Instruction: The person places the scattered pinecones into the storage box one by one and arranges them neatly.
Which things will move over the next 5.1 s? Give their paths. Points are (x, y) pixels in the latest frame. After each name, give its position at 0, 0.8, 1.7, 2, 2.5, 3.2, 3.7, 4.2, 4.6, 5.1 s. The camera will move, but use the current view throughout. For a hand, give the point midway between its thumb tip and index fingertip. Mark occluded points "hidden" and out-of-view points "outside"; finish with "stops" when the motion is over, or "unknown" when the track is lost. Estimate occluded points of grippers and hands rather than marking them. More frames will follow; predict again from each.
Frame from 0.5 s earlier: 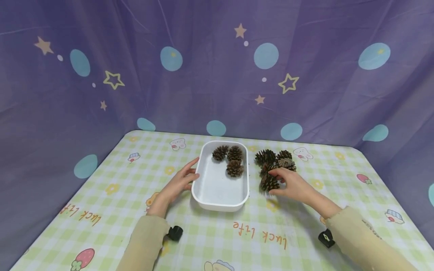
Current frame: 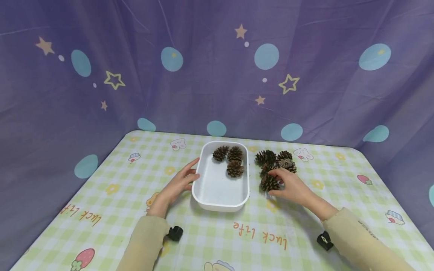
brown pinecone: (272, 183) (271, 180) (266, 171) (262, 168) (253, 162) (237, 158) (228, 157) (222, 159) (219, 163) (218, 164)
right hand: (263, 183) (262, 181) (256, 170) (252, 167) (243, 161) (229, 158) (218, 157) (212, 158) (210, 163) (209, 164)

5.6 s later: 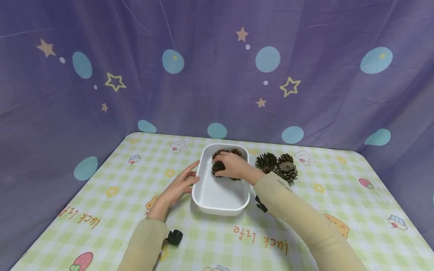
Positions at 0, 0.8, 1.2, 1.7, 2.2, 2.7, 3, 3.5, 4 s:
right hand: (209, 168) (220, 166) (226, 165) (238, 165) (257, 163) (276, 162) (282, 164) (287, 166) (286, 169)

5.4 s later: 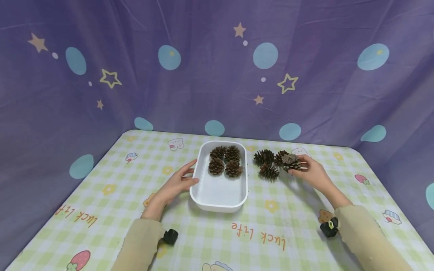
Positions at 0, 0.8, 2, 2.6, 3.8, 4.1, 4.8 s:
large brown pinecone with pale base: (291, 163) (282, 157) (252, 161) (239, 166) (232, 177) (231, 180) (232, 183)
right hand: (287, 163) (276, 156) (247, 162) (236, 165) (221, 177) (220, 181) (222, 185)

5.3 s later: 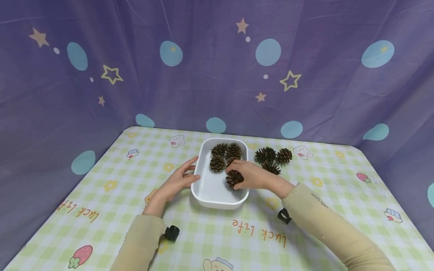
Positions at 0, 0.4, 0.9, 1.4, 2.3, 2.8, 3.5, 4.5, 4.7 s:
right hand: (224, 180) (225, 179) (239, 169) (253, 163) (273, 154) (277, 155) (274, 157) (280, 155) (279, 155)

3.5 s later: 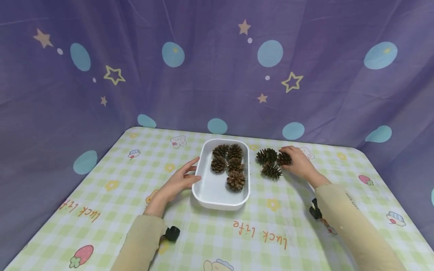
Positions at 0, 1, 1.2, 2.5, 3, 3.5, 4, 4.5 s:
round brown pinecone: (285, 158) (291, 157) (290, 156) (264, 158) (248, 160) (233, 165) (226, 170) (220, 175)
right hand: (275, 158) (281, 156) (281, 156) (253, 158) (239, 160) (225, 164) (215, 169) (210, 175)

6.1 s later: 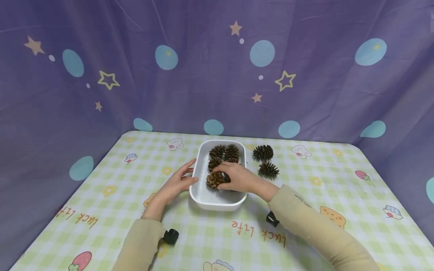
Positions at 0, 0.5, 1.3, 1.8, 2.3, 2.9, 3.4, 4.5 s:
right hand: (210, 179) (224, 171) (254, 164) (262, 166) (263, 167) (262, 167) (262, 166) (256, 164)

